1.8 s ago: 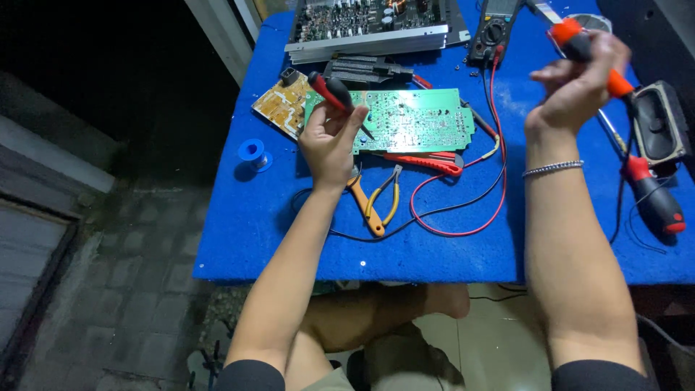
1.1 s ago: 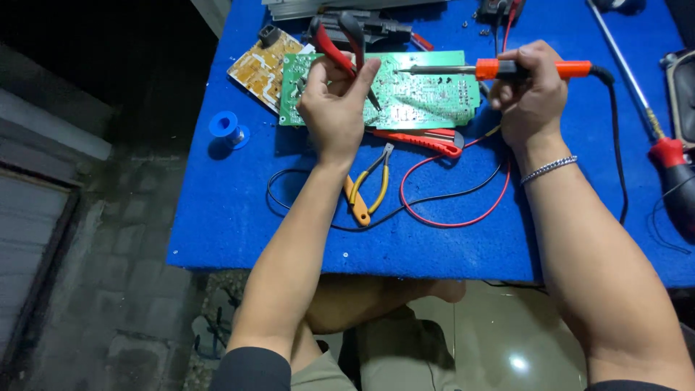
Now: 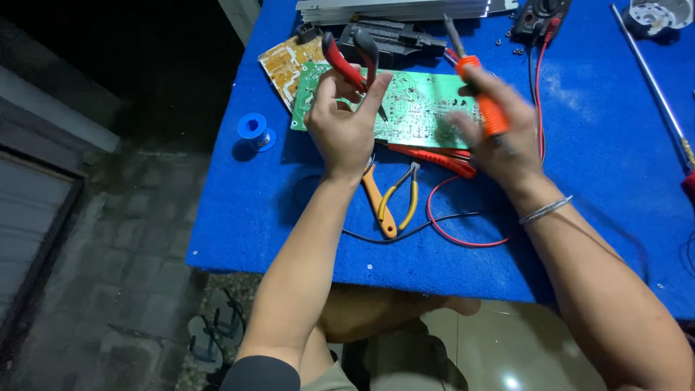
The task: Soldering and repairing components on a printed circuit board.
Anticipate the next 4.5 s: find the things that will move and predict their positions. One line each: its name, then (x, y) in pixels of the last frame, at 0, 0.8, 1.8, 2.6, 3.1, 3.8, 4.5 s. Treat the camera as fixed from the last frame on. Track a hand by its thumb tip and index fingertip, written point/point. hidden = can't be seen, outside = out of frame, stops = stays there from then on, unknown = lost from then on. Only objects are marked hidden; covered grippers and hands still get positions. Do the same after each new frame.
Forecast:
orange soldering iron: (480, 89) (528, 86) (549, 98) (549, 98) (549, 99) (530, 82) (522, 81)
red-handled needle-nose pliers: (358, 72) (322, 78) (276, 238) (296, 225) (299, 223) (360, 121) (390, 75)
green circuit board: (389, 106) (405, 110) (394, 103) stops
left hand: (387, 75)/(362, 74) (354, 74)/(349, 77) (280, 222)/(253, 230) (269, 213)/(286, 218) (278, 209)/(288, 215) (394, 92)/(345, 78) (415, 26)/(389, 52)
right hand: (448, 118)/(464, 68) (513, 85)/(510, 58) (513, 80)/(503, 85) (516, 78)/(511, 77) (516, 79)/(508, 76) (536, 76)/(526, 59) (543, 66)/(525, 75)

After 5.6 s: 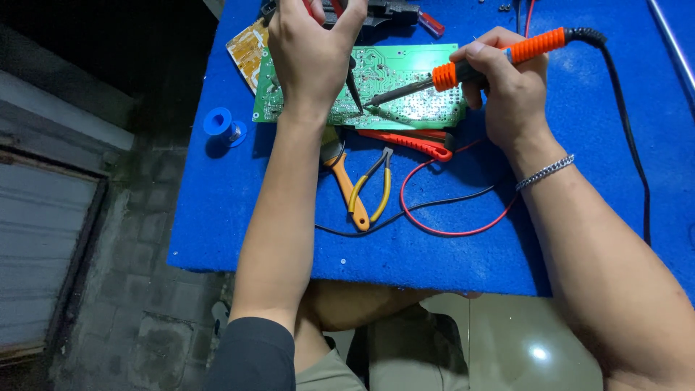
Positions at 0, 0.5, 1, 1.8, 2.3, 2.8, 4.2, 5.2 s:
red-handled needle-nose pliers: (343, 49) (342, 48) (340, 48) (335, 46) (296, 62) (298, 104) stops
left hand: outside/(329, 17) outside/(325, 2) outside/(318, 2) outside (307, 23)/(267, 33) (297, 78)/(262, 97) (301, 77)/(267, 94) (302, 76)/(266, 92)

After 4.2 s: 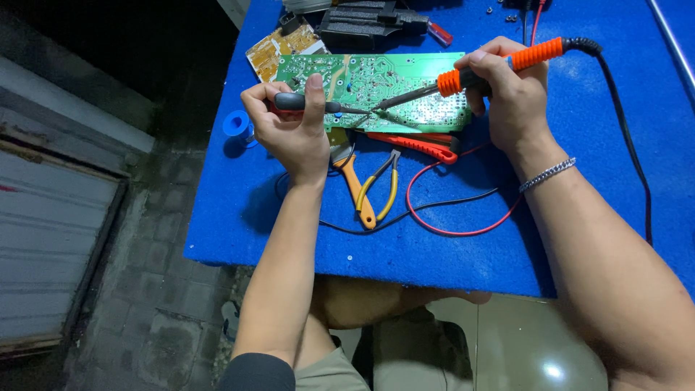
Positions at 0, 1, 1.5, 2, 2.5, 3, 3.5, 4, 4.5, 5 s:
orange soldering iron: (474, 75) (472, 76) (474, 75) (473, 76) (472, 77) (474, 76) (479, 74) (479, 73) (509, 57) (522, 43)
red-handled needle-nose pliers: (315, 105) (315, 105) (315, 105) (315, 106) (316, 105) (316, 106) (317, 106) (317, 106) (315, 105) (414, 172)
left hand: (317, 82)/(286, 97) (318, 80)/(285, 95) (318, 81)/(286, 96) (318, 82)/(286, 96) (320, 82)/(287, 96) (319, 82)/(286, 96) (320, 83)/(287, 97) (320, 85)/(289, 91) (302, 97)/(282, 96) (414, 211)/(401, 170)
right hand: (475, 57)/(462, 68) (472, 56)/(461, 68) (475, 55)/(464, 67) (473, 56)/(462, 68) (473, 57)/(460, 68) (475, 55)/(462, 67) (482, 54)/(467, 65) (482, 54)/(467, 65) (523, 36)/(503, 44) (546, 21)/(522, 30)

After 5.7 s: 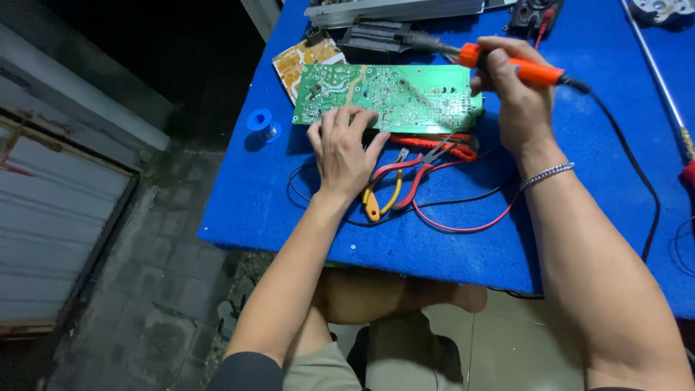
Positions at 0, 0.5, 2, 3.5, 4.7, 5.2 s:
orange soldering iron: (489, 61) (455, 82) (458, 81) (497, 70) (486, 87) (484, 87)
blue solder spool: (263, 125) (263, 125) (263, 125) (266, 127) (372, 107) (373, 107)
left hand: (386, 133)/(375, 116) (385, 132)/(380, 121) (383, 132)/(385, 122) (277, 136)/(249, 111) (380, 119)/(370, 98) (379, 119)/(370, 97)
right hand: (490, 55)/(481, 43) (443, 90)/(437, 64) (442, 88)/(437, 62) (519, 55)/(508, 65) (494, 68)/(492, 81) (490, 67)/(488, 83)

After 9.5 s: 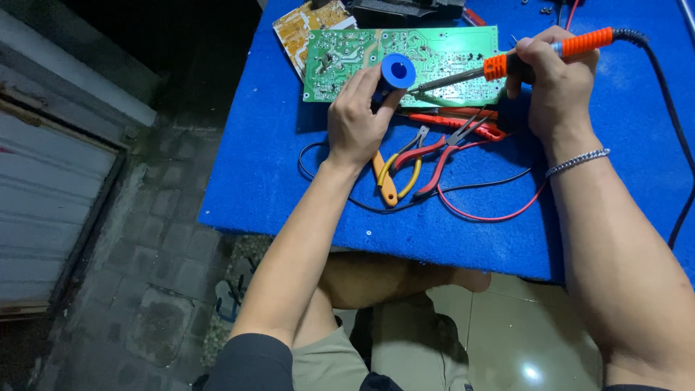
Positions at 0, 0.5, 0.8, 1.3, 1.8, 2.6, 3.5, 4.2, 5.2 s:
orange soldering iron: (517, 62) (523, 58) (522, 60) (525, 58) (626, 7) outside outside stops
blue solder spool: (395, 75) (386, 71) (388, 70) (390, 70) (369, 64) (265, 79) (248, 108) (258, 113) (258, 113)
red utility knife: (459, 124) (459, 124) (459, 124) (459, 124) (459, 124) (459, 124) (448, 126) (503, 71) (469, 53)
left hand: (403, 89)/(390, 63) (400, 85)/(380, 56) (401, 85)/(381, 54) (402, 84)/(384, 55) (384, 75)/(363, 51) (280, 72)/(248, 75) (247, 91)/(236, 98) (308, 81)/(295, 68) (389, 106)/(365, 62)
right hand: (526, 43)/(524, 56) (535, 40)/(528, 52) (534, 41)/(528, 49) (536, 40)/(529, 48) outside/(640, 0) outside (483, 104)/(493, 103) (535, 56)/(542, 40) (401, 72)/(415, 79)

